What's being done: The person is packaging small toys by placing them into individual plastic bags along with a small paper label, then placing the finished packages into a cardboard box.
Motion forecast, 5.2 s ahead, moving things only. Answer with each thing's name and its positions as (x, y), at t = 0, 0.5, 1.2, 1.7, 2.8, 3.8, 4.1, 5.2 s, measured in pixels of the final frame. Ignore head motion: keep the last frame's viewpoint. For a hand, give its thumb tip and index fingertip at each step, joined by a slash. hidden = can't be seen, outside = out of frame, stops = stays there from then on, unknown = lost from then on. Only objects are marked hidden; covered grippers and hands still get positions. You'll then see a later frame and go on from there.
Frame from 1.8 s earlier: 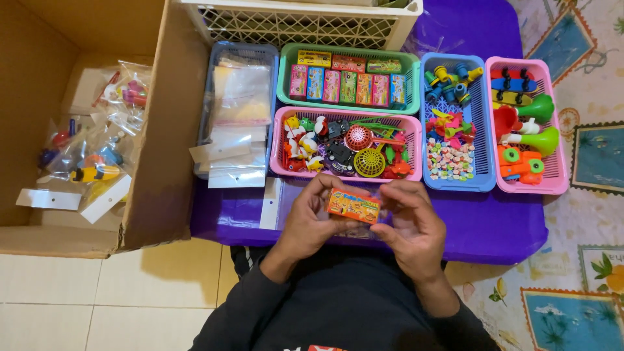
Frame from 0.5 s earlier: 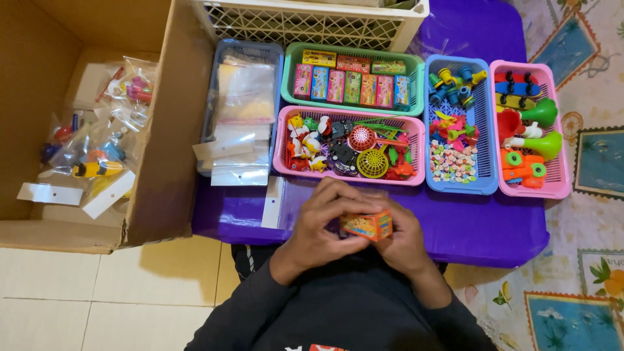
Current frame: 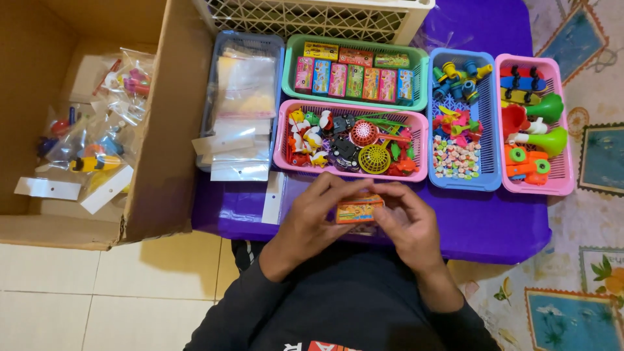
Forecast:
small orange printed box: (359, 210) (357, 207) (365, 218) (360, 208) (403, 216) (371, 214) (364, 213) (381, 213)
clear plastic bag with white header: (287, 200) (287, 200) (287, 200) (287, 200) (345, 204) (344, 201) (344, 206) (387, 225)
left hand: (366, 220)/(371, 182) (367, 229)/(358, 188) (374, 230)/(376, 182) (376, 232)/(372, 171) (366, 215)/(368, 209) (371, 211)/(373, 206) (366, 210)/(369, 200) (373, 247)/(380, 210)
right hand: (375, 210)/(372, 189) (378, 196)/(362, 185) (379, 212)/(385, 172) (373, 226)/(376, 194) (405, 226)/(408, 204) (379, 229)/(389, 207) (377, 223)/(385, 209) (399, 228)/(407, 208)

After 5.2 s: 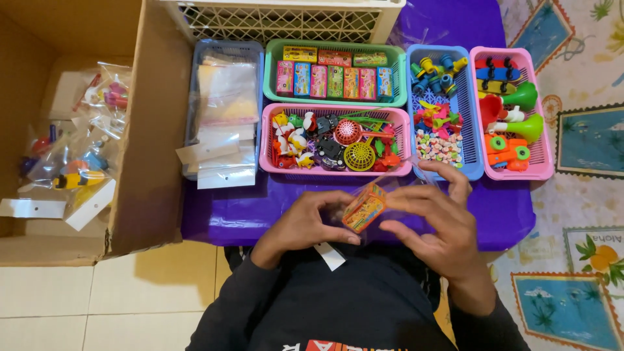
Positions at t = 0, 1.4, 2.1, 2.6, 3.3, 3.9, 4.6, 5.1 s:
small orange printed box: (365, 208) (348, 214) (349, 199) (340, 216) (342, 226) (350, 241) (396, 251) (386, 254)
clear plastic bag with white header: (356, 216) (363, 210) (359, 192) (347, 198) (346, 211) (358, 222) (402, 242) (392, 241)
left hand: (360, 242)/(365, 206) (363, 227)/(365, 187) (361, 211)/(351, 166) (346, 190)/(346, 167) (332, 175)/(339, 178) (354, 195)/(354, 192) (403, 210)/(399, 213) (386, 222)/(370, 209)
right hand: (381, 221)/(387, 201) (375, 224)/(367, 204) (386, 179)/(390, 176) (369, 193)/(373, 185) (382, 186)/(381, 191) (392, 198)/(392, 204) (434, 218)/(440, 208) (420, 223)/(432, 209)

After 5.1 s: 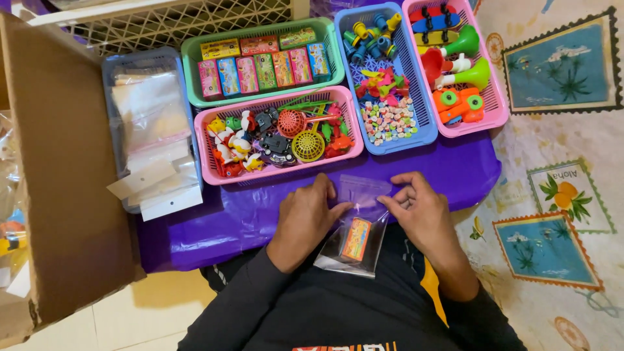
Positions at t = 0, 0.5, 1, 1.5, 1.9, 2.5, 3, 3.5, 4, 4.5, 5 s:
clear plastic bag with white header: (356, 227) (354, 229) (349, 238) (350, 239) (350, 239) (352, 235) (355, 233) stops
thin clear adhesive backing strip: hidden hidden hidden hidden (350, 193) (363, 186) (395, 183) (433, 167) (413, 113) outside (341, 7)
left hand: (348, 208)/(330, 198) (340, 209)/(350, 205) (338, 211)/(350, 208) (338, 214)/(348, 209) (337, 212)/(347, 209) (338, 212)/(350, 207) (339, 212)/(351, 208) (337, 212)/(353, 208) (328, 213)/(353, 199) (333, 216)/(353, 202) (332, 216)/(355, 202)
right hand: (384, 199)/(394, 183) (373, 187)/(372, 184) (345, 185)/(344, 187) (343, 181)/(347, 182) (347, 178)/(347, 181) (372, 181)/(374, 182) (414, 185)/(414, 179) (452, 165)/(452, 161) (424, 93)/(428, 99) outside outside/(355, 3)

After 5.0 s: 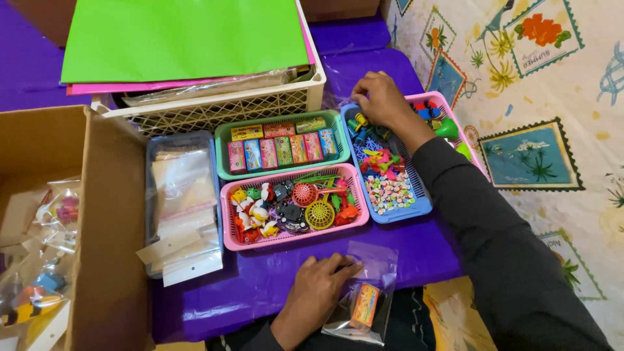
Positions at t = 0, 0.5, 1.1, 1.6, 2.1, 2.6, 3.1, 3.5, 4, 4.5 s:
left hand: (340, 278)/(362, 264) (341, 276)/(361, 266) (339, 275)/(361, 265) (351, 268)/(353, 259) (346, 267)/(345, 251) (345, 269)/(347, 237) (340, 260)/(339, 240) (337, 257)/(338, 251) (330, 255)/(339, 256) (332, 259)/(334, 260)
right hand: (353, 96)/(354, 98) (359, 103)/(357, 104) (380, 117)/(388, 127) (383, 256)/(386, 241) (368, 258)/(369, 240) (367, 261)/(372, 236) (370, 258)/(367, 243) (373, 254)/(368, 249) (376, 256)/(366, 253) (378, 261)/(365, 257)

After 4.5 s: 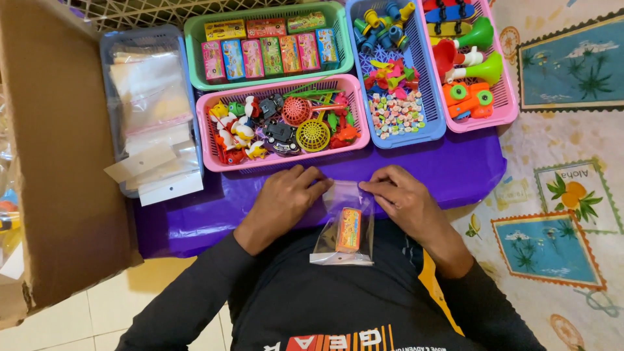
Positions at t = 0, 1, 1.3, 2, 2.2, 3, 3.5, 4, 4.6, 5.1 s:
small orange printed box: (349, 230) (349, 229) (349, 230) (349, 230) (348, 229) (349, 230) (334, 233) (315, 222) (270, 231) (217, 230)
clear plastic bag with white header: (344, 224) (344, 224) (344, 223) (345, 224) (344, 223) (344, 222) (327, 225) (311, 210) (265, 223) (212, 225)
left hand: (323, 186)/(325, 187) (326, 191)/(323, 190) (326, 193)/(326, 187) (309, 201)/(325, 185) (309, 202)/(324, 185) (308, 198)/(322, 189) (328, 206)/(321, 175) (298, 183)/(305, 182) (256, 221)/(248, 187) (169, 244)/(139, 215)
right hand: (374, 191)/(361, 186) (371, 193)/(363, 191) (371, 191)/(365, 192) (403, 202)/(376, 197) (388, 199)/(361, 196) (378, 195)/(361, 190) (347, 187)/(349, 165) (326, 181)/(326, 189) (280, 175)/(278, 180) (220, 241)/(210, 210)

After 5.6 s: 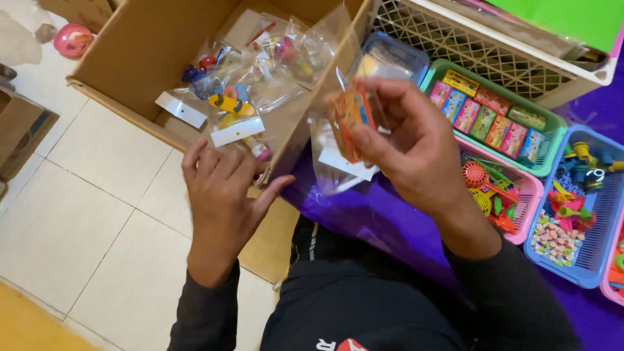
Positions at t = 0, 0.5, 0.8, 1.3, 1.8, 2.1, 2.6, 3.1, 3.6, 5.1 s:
small orange printed box: (353, 122) (264, 107) (267, 109) (271, 113) (275, 116) (275, 116) (275, 116) (275, 116) (275, 116) hidden
clear plastic bag with white header: (346, 127) (263, 107) (273, 141) (309, 95) (275, 116) (275, 116) (275, 116) (275, 116) (275, 116) hidden
clear plastic bag with white header: (352, 129) (352, 129) (352, 129) (352, 129) (352, 129) (352, 129) (355, 136) (385, 144) (399, 201) (446, 277)
bagged yellow toy skateboard: (231, 103) (231, 103) (241, 90) (267, 73) (255, 84) stops
bagged yellow toy horn: (244, 135) (244, 135) (238, 119) (265, 96) (244, 123) stops
left hand: (293, 176)/(262, 160) (283, 170)/(258, 173) (282, 168)/(259, 169) (282, 169)/(260, 175) (283, 165)/(263, 168) (294, 180)/(285, 174) (375, 178)/(375, 146) (380, 179)/(341, 129) (405, 186)/(399, 192) (464, 288)/(495, 238)
right hand: (353, 131)/(356, 86) (278, 70)/(269, 73) (264, 138)/(272, 137) (313, 74)/(312, 58) (314, 15)/(294, 19) (414, 106)/(396, 102) (385, 135)/(374, 124) (424, 150)/(423, 142) (442, 227)/(439, 209) (478, 276)/(472, 261)

